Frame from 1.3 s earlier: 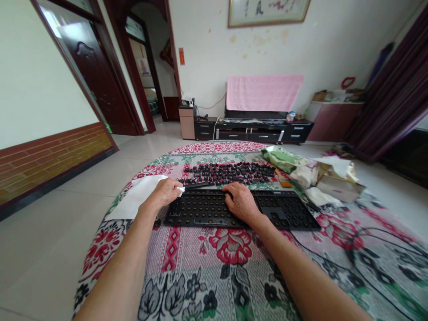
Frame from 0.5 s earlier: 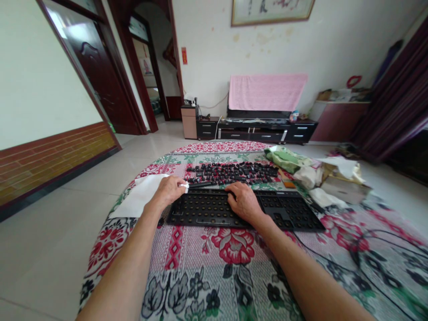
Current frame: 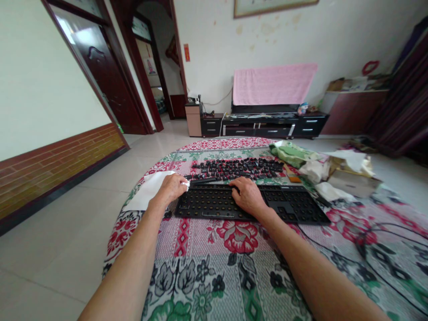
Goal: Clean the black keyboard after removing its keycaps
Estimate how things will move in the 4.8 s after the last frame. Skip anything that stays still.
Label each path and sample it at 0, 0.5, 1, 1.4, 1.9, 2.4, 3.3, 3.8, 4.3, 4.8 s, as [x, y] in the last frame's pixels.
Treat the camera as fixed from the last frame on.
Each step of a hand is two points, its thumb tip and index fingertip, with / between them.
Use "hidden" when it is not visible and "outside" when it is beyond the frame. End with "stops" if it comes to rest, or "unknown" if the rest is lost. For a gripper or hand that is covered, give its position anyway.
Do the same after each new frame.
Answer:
small white tissue wad: [187, 185] [186, 190] [196, 189] [191, 193] [194, 196] [206, 195] [216, 192] [215, 188] [221, 192] [214, 194]
left hand: [185, 186]/[187, 184] [185, 191]/[188, 190] [193, 191]/[195, 190] [189, 194]/[192, 192] [190, 198]/[194, 196] [204, 196]/[207, 195] [212, 194]/[215, 192] [211, 190]/[215, 189] [216, 193]/[222, 194] [203, 189]/[211, 183]
right hand: [234, 189]/[230, 187] [235, 189]/[229, 187] [234, 189]/[229, 187] [235, 189]/[230, 186] [234, 190]/[230, 186] [235, 189]/[230, 186] [235, 189]/[229, 187] [235, 189]/[229, 187] [236, 189]/[230, 186] [215, 195]/[214, 194]

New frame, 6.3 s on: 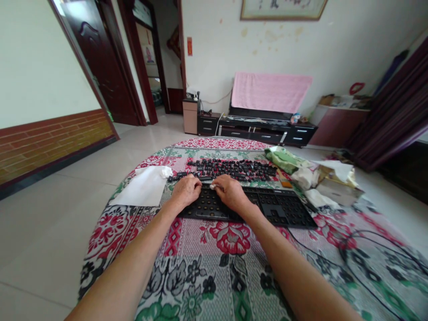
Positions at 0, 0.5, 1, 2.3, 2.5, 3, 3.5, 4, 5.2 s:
small white tissue wad: [213, 186] [228, 191] [240, 188] [238, 187] [238, 188] [268, 186] [285, 189] [284, 197] [294, 195]
right hand: [217, 186]/[212, 186] [233, 191]/[227, 193] [245, 189]/[240, 188] [243, 186]/[236, 186] [243, 187]/[237, 188] [270, 186]/[266, 187] [286, 186]/[281, 186] [289, 198]/[284, 198] [297, 195]/[294, 196]

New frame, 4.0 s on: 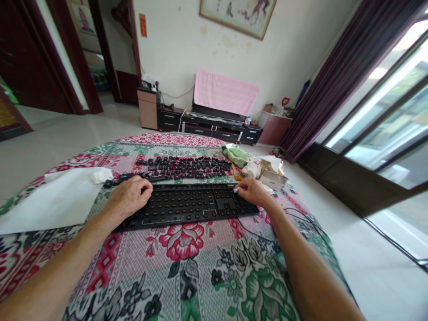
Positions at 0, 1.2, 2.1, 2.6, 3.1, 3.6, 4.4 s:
small white tissue wad: [236, 190] [244, 187] [248, 188] [244, 194] [250, 191] [239, 197] [235, 201]
right hand: [240, 191]/[236, 191] [246, 187]/[244, 188] [249, 189]/[246, 191] [249, 194]/[244, 194] [253, 192]/[246, 192] [242, 196]/[235, 197] [243, 201]/[236, 200]

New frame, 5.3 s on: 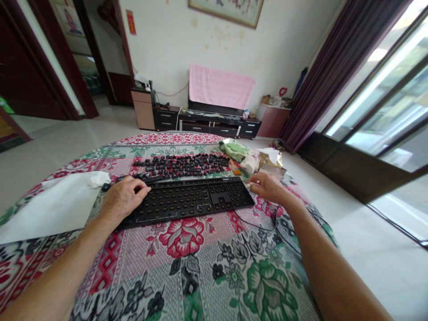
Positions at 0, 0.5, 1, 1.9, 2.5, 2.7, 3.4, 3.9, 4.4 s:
small white tissue wad: [249, 185] [247, 183] [252, 181] [242, 180] [240, 182] [239, 187] [242, 199] [244, 185] [237, 202]
right hand: [255, 186]/[249, 185] [252, 184]/[246, 184] [255, 184]/[248, 184] [246, 180]/[241, 181] [244, 182]/[240, 182] [243, 186]/[240, 187] [248, 199]/[244, 199] [248, 185]/[244, 185] [242, 203]/[237, 204]

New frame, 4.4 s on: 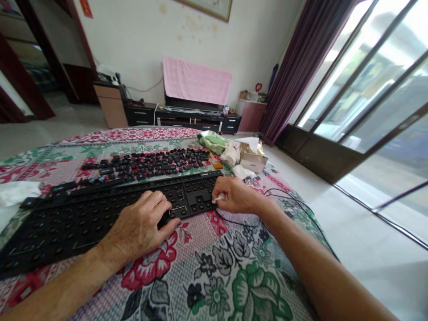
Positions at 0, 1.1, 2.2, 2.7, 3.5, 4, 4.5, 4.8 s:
small white tissue wad: [217, 199] [223, 189] [203, 201] [185, 185] [203, 179] [197, 188] [187, 182] [199, 179]
right hand: [223, 199]/[217, 202] [227, 189]/[223, 191] [209, 200]/[203, 202] [190, 183]/[185, 186] [205, 180]/[200, 182] [203, 186]/[197, 188] [193, 180]/[186, 182] [203, 179]/[197, 180]

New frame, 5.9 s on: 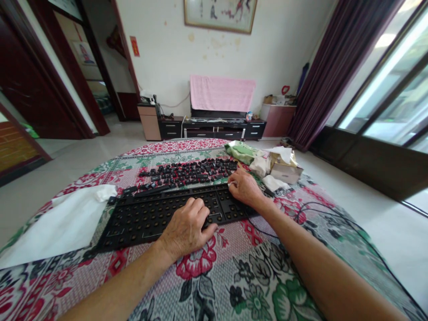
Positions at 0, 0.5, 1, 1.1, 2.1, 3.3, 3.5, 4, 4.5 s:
small white tissue wad: [230, 185] [225, 186] [227, 185] [226, 183] [235, 182] [224, 193] [229, 193] [224, 190] hidden
left hand: [213, 224]/[207, 218] [213, 225]/[207, 218] [213, 225]/[207, 218] [213, 224]/[207, 218] [214, 225]/[207, 219] [213, 225]/[207, 219] [213, 225]/[207, 219] [195, 203]/[193, 203] [181, 197]/[182, 197]
right hand: [232, 183]/[228, 185] [228, 186]/[222, 186] [231, 184]/[225, 185] [230, 183]/[224, 183] [237, 181]/[234, 183] [229, 192]/[223, 194] [232, 193]/[227, 195] [229, 189]/[223, 190] [204, 198]/[198, 201]

